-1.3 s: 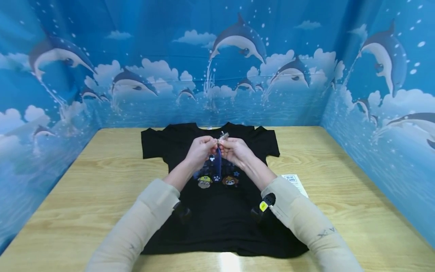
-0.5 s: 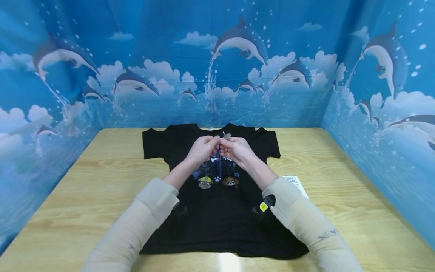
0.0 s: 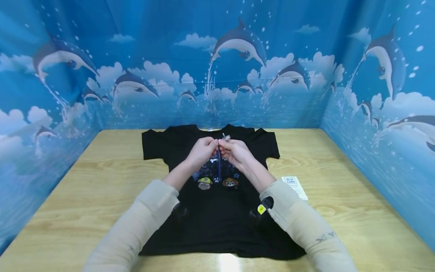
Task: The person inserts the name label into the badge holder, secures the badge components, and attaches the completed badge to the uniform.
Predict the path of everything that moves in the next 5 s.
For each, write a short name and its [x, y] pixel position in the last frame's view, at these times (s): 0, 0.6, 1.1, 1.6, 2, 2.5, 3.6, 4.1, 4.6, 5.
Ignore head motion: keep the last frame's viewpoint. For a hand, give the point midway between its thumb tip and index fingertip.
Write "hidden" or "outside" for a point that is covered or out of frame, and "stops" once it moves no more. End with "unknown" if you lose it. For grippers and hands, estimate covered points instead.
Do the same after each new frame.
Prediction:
metal badge clip with clear strap: [226, 138] [227, 137] [230, 137] [231, 137] [230, 137] [226, 138] [227, 138] [230, 136] [233, 139] [235, 140]
right hand: [219, 142] [222, 141] [224, 141] [222, 142] [222, 142] [219, 143] [223, 144] [222, 144] [224, 148] [226, 148]

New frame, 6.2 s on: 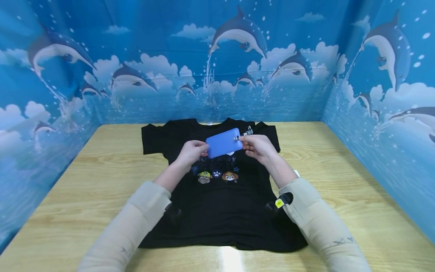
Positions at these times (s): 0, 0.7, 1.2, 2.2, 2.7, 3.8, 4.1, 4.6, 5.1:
metal badge clip with clear strap: [247, 132] [245, 135] [246, 137] [274, 153] [276, 160] [274, 165] [274, 165] [274, 165] hidden
right hand: [239, 139] [240, 140] [241, 143] [272, 161] [274, 167] [272, 148] [262, 142] [246, 142] [240, 144]

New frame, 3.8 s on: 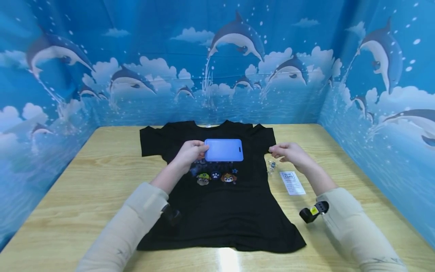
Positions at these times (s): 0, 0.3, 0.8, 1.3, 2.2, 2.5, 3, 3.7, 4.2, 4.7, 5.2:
right hand: [270, 150] [261, 144] [244, 143] [238, 146] [235, 145] stops

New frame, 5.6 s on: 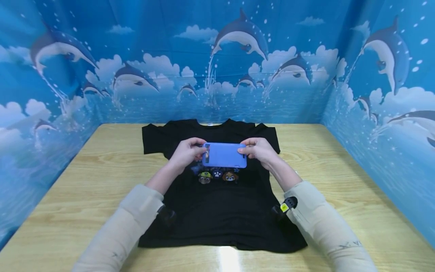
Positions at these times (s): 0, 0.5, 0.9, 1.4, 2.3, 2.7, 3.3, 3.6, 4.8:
right hand: [238, 148] [240, 148] [241, 146] [243, 147] [242, 146] [243, 146] [243, 146] [244, 146] [249, 146]

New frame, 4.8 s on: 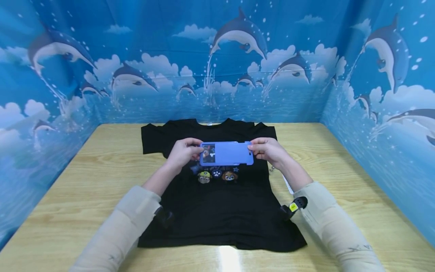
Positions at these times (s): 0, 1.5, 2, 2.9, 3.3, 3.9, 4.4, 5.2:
blue badge holder back cover: [234, 153] [240, 155] [244, 155] [253, 158] [254, 166] [251, 174] [252, 177] [250, 179]
left hand: [202, 146] [200, 147] [198, 147] [195, 149] [194, 149] [197, 151] stops
right hand: [248, 146] [254, 148] [257, 149] [267, 152] [268, 160] [265, 168] [266, 172] [268, 169]

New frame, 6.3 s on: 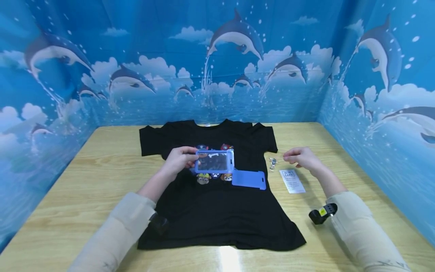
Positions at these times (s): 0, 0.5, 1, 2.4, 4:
right hand: [284, 158] [288, 161] [289, 169] [290, 175] [292, 169]

